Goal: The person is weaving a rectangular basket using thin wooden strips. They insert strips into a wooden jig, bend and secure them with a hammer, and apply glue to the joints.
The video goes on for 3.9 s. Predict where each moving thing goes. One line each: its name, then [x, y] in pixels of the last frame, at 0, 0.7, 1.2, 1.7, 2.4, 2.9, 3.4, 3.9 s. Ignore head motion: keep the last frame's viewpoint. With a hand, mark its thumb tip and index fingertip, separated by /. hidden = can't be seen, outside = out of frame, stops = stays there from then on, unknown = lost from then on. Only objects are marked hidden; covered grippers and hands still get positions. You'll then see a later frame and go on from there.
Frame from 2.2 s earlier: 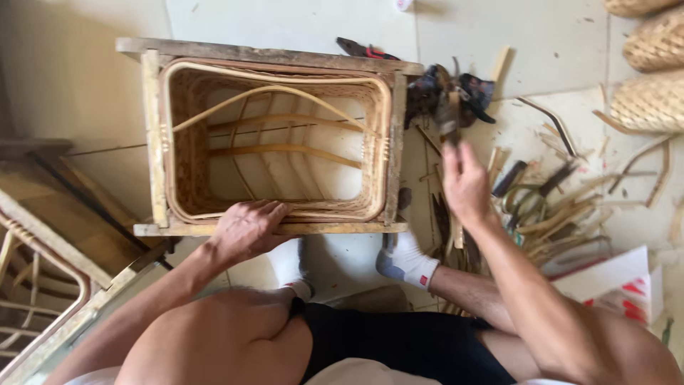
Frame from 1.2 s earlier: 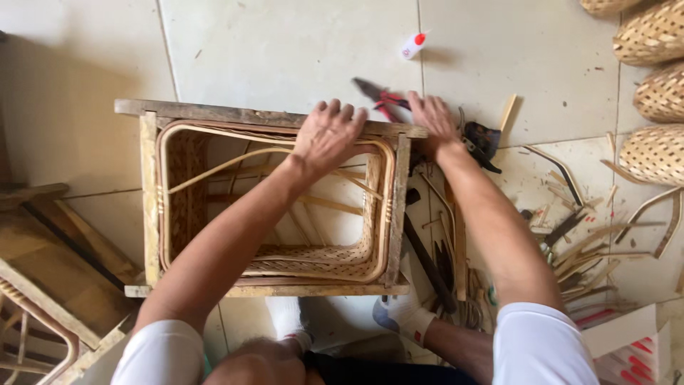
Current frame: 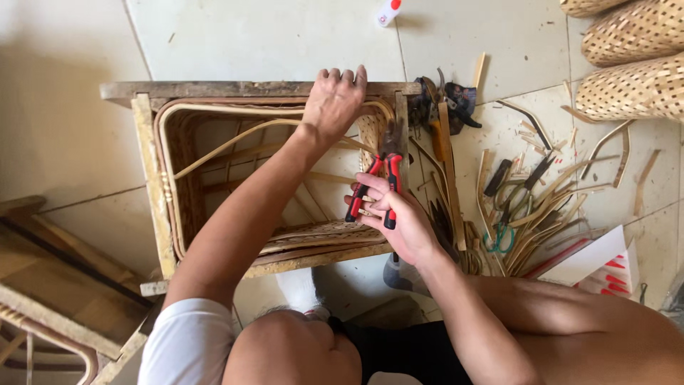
red and black pliers: [382, 173] [371, 158] [380, 153] [380, 154] [403, 174] [364, 262] [364, 253] [459, 151]
left hand: [372, 114]/[360, 64] [348, 94]/[363, 61] [364, 110]/[359, 61] [363, 113]/[353, 64] [359, 113]/[354, 56] [385, 166]/[374, 167] [394, 167]/[381, 167] [173, 218]/[113, 204]
right hand: [379, 198]/[358, 176] [371, 172]/[353, 159] [386, 169]/[367, 166] [382, 170]/[358, 168] [414, 187]/[383, 181] [364, 292]/[340, 258] [361, 271]/[340, 246] [451, 171]/[459, 180]

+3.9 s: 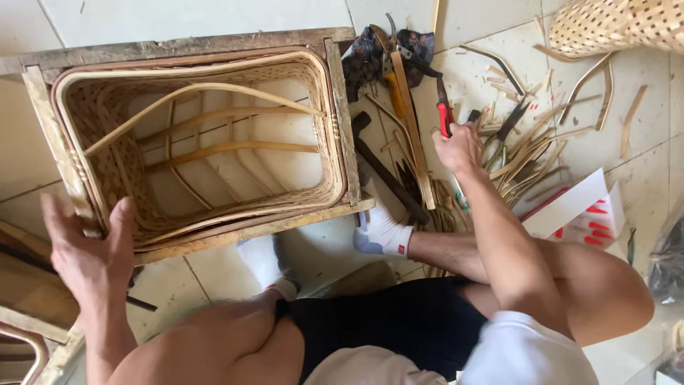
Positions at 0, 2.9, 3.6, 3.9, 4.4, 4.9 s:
red and black pliers: [444, 109] [431, 126] stops
bunch of bamboo strips: hidden [470, 224] [440, 174] stops
curved bamboo strip: hidden hidden hidden [443, 90] [141, 85] [183, 125]
right hand: [435, 132]/[446, 142] [462, 245]/[473, 234] [421, 105]/[428, 95] [431, 91]/[441, 70] [15, 97]/outside [62, 142]/[30, 130]

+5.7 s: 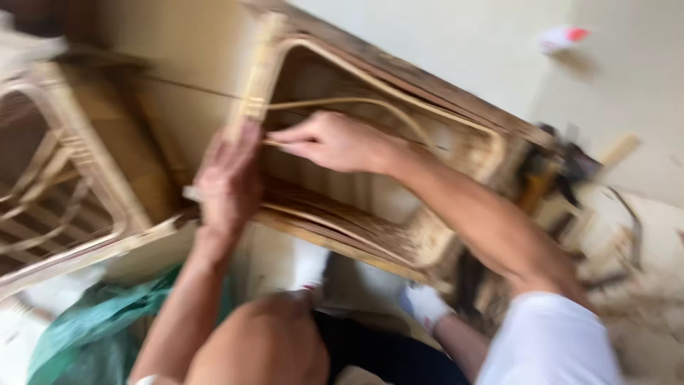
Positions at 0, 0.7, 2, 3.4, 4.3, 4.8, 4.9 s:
curved bamboo strip: [363, 160] [354, 134] stops
curved bamboo strip: hidden [546, 242] [341, 101] [366, 97] [377, 92] stops
left hand: [244, 154]/[251, 122] [233, 151]/[213, 151] [243, 139]/[218, 81] [247, 136]/[253, 81] [341, 259]/[347, 204] [311, 248]/[315, 207] [292, 238]/[296, 208]
right hand: [283, 145]/[268, 138] [558, 212]/[572, 223] [297, 96]/[277, 75] [322, 99]/[321, 90] [382, 255]/[383, 212] [566, 199]/[576, 189] [550, 217]/[554, 213]

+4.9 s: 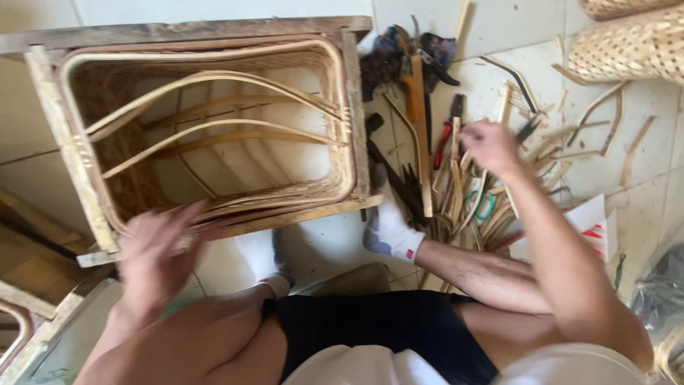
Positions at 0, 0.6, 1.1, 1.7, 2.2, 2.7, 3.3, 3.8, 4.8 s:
red and black pliers: [449, 130] [449, 130] [449, 130] [461, 144] [440, 157] outside outside [50, 262] [454, 143]
left hand: [209, 243]/[198, 212] [156, 229]/[167, 238] [152, 228]/[162, 238] [191, 220]/[199, 227] [178, 220]/[187, 236] [166, 222]/[175, 242] [175, 225]/[182, 247] [180, 231]/[184, 253] [297, 221]/[299, 190]
right hand: [461, 135]/[465, 130] [439, 122]/[443, 109] [458, 138]/[467, 137] [463, 150]/[492, 148] [488, 121]/[489, 108] [225, 210]/[231, 196] [197, 227]/[197, 198] [255, 226]/[257, 200] [444, 154]/[452, 174]

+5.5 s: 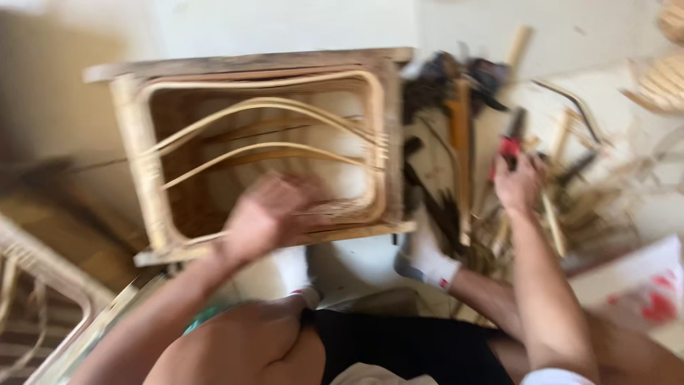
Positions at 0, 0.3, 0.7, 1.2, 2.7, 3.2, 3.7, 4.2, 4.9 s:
bent bamboo strip with dark side: [573, 101] [573, 101] [573, 101] [568, 110] [376, 151] [377, 141] [370, 142] stops
left hand: [315, 222]/[314, 181] [349, 97]/[332, 46] [355, 81]/[319, 64] [349, 93]/[331, 38] [314, 243]/[309, 222] [336, 77]/[293, 43] [332, 79]/[290, 48] [333, 77]/[314, 37] [338, 78]/[314, 50]
right hand: [500, 158]/[514, 151] [494, 162]/[497, 155] [508, 158]/[506, 153] [541, 110]/[553, 91] [364, 89]/[363, 69] [354, 91]/[358, 75] [394, 94]/[405, 77] [452, 139]/[456, 126] [483, 132]/[499, 124]

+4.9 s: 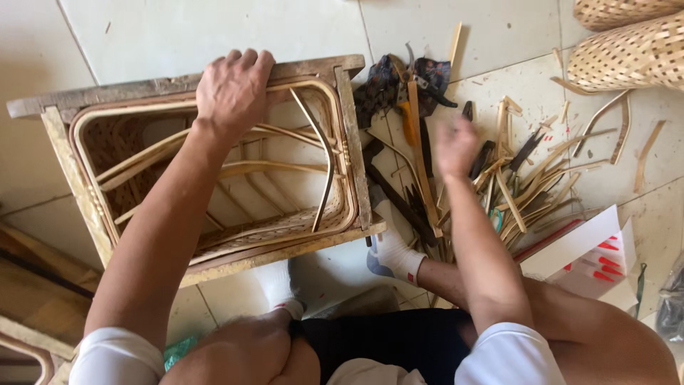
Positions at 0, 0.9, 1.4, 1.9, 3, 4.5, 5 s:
red and black pliers: [467, 118] [342, 150] [327, 140] [329, 137] [469, 147] [460, 124] [460, 124]
flat pale bamboo strip: hidden hidden hidden hidden hidden [444, 212] [383, 185]
left hand: [288, 96]/[260, 71] [275, 91]/[257, 71] [275, 86]/[261, 76] [272, 82]/[262, 73] [196, 173]/[183, 153] [231, 204]/[204, 165] [271, 268]/[257, 239]
right hand: [437, 129]/[450, 120] [348, 168]/[330, 165] [332, 147]/[321, 158] [334, 152]/[336, 162] [457, 162]/[466, 169] [444, 194]/[434, 182] [385, 101]/[391, 71]

